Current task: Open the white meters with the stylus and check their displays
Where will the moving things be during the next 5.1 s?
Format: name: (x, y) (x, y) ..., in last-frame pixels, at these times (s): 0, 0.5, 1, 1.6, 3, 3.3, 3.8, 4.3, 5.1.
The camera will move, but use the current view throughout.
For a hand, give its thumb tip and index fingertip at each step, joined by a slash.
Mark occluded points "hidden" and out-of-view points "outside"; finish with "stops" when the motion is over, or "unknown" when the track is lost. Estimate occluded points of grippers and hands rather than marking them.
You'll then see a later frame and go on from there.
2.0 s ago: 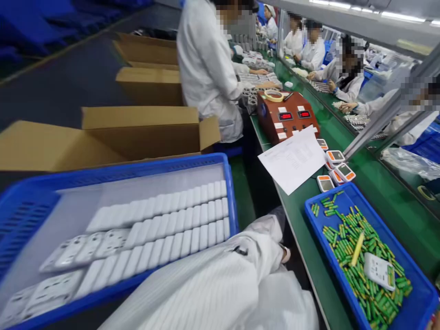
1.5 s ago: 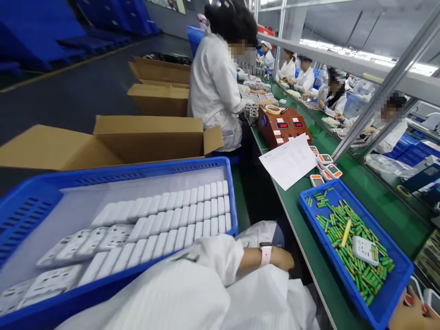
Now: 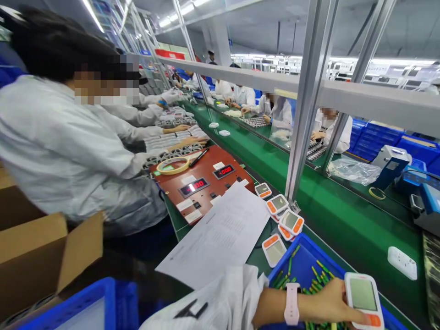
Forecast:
yellow stylus: outside outside outside outside outside (339, 321) (385, 320) outside outside
white meter with orange buttons: (364, 301) (356, 283) (357, 265) (368, 272) (355, 273) (350, 267) (354, 277) (359, 284) (356, 277)
left hand: outside/(374, 314) (373, 313)/(368, 300) (368, 293)/(355, 278) (371, 293)/(359, 281) (364, 276)/(352, 260) (355, 262)/(350, 249) (355, 261)/(355, 261) (360, 269)/(358, 273) (360, 270)/(355, 260)

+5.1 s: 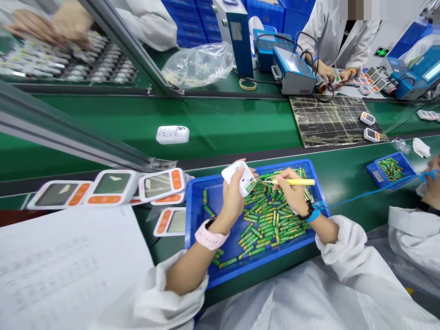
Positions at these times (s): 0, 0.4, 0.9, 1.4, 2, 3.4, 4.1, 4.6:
yellow stylus: (296, 182) (293, 182) (308, 193) (302, 195) (290, 194) (301, 188) (290, 180) (287, 185)
white meter with orange buttons: (239, 177) (242, 178) (242, 163) (228, 136) (170, 138) stops
white meter with orange buttons: (292, 199) (292, 199) (292, 199) (292, 198) (247, 181) (246, 180) (244, 182) (252, 181)
left hand: (245, 167)/(245, 161) (244, 168)/(251, 162) (254, 154)/(253, 151) (242, 129)/(233, 121) (232, 166)/(250, 165) (249, 172)/(251, 172) (246, 175)/(253, 171) (245, 178)/(255, 179)
right hand: (277, 176)/(278, 184) (273, 177)/(276, 186) (291, 188)/(282, 178) (298, 205)/(294, 197) (287, 186)/(267, 177) (289, 178)/(289, 190) (272, 172)/(272, 189) (272, 179)/(275, 190)

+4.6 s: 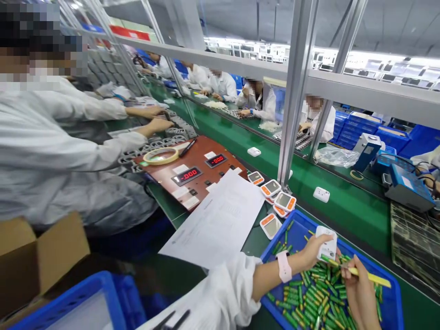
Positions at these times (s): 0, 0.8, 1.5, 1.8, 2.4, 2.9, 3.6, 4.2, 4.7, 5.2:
yellow stylus: (368, 276) (341, 289) (347, 285) hidden hidden hidden (331, 253) stops
white meter with orange buttons: (326, 244) (332, 205) (269, 165) stops
white meter with orange buttons: (285, 201) (285, 201) (285, 201) (285, 201) (282, 204) (280, 203) (294, 192) (339, 199) (341, 190) (335, 186)
white meter with orange buttons: (271, 189) (271, 189) (271, 189) (271, 189) (271, 189) (271, 189) (277, 188) (320, 190) (333, 182) (326, 179)
left hand: (334, 236)/(336, 244) (344, 204)/(340, 199) (284, 221)/(289, 210) (237, 236)/(245, 220) (235, 237)/(243, 222) (272, 180)/(271, 167) (276, 200)/(274, 181) (318, 204)/(317, 188) (335, 194)/(331, 180) (330, 193)/(330, 180)
right hand: (353, 257)/(347, 270) (340, 273)/(329, 271) (345, 269)/(339, 264) (321, 253)/(316, 241) (280, 215)/(286, 195) (275, 215)/(285, 194) (288, 201)/(298, 187) (332, 203)/(341, 197) (335, 198)/(345, 191) (336, 189)/(336, 189)

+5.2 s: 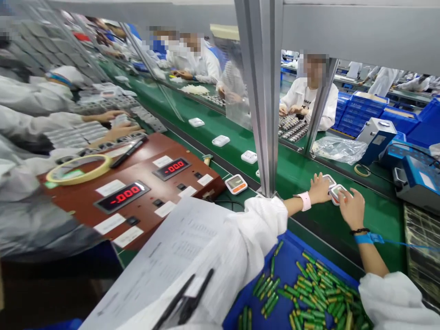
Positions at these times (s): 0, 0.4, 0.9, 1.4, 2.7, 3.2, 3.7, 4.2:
white meter with orange buttons: (339, 193) (310, 175) stops
white meter with orange buttons: (328, 183) (297, 165) stops
white meter with orange buttons: (274, 225) (274, 225) (272, 220) (316, 207) (344, 197) (338, 197) (326, 186) (326, 186)
white meter with orange buttons: (261, 204) (264, 205) (265, 201) (269, 209) (321, 179) (313, 177) (308, 174) (301, 170)
left hand: (332, 199)/(332, 181) (269, 208)/(270, 206) (267, 213)/(263, 204) (267, 224)/(267, 214) (327, 193)/(327, 184) (316, 202)/(315, 192) (317, 192)/(315, 180) (305, 176)/(301, 172)
right hand: (340, 193)/(339, 192) (282, 223)/(284, 211) (274, 232)/(278, 219) (313, 209)/(324, 203) (337, 206)/(339, 199) (331, 207)/(335, 199) (329, 203)/(328, 194) (331, 205)/(328, 200)

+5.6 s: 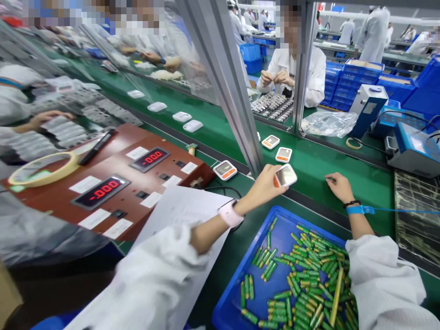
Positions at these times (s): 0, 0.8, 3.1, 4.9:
white meter with orange buttons: (285, 176) (269, 141) stops
white meter with orange buttons: hidden hidden (420, 277) (315, 229)
white meter with orange buttons: hidden hidden outside (433, 315)
left hand: (284, 185)/(283, 166) (303, 162)/(297, 150) unknown
right hand: (328, 179)/(325, 179) (325, 179)/(321, 179) outside/(422, 312) (418, 317)/outside

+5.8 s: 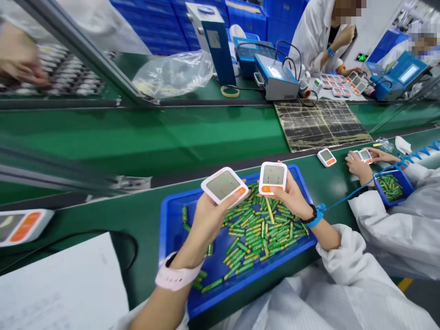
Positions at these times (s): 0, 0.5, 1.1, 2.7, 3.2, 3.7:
white meter with orange buttons: (225, 187) (227, 188) (227, 190) hidden (251, 216) (255, 218)
white meter with orange buttons: (273, 178) (268, 184) (265, 186) (281, 191) (291, 204) (298, 197)
white meter with orange buttons: (327, 158) (327, 158) (327, 158) (327, 158) (327, 158) (321, 165)
left hand: (244, 191)/(234, 176) (247, 193)/(238, 178) (247, 197)/(241, 182) unknown
right hand: (271, 190)/(277, 160) (267, 196)/(266, 171) (266, 196)/(267, 172) (280, 189)/(279, 183) (289, 189)/(289, 179) (314, 171)/(322, 166)

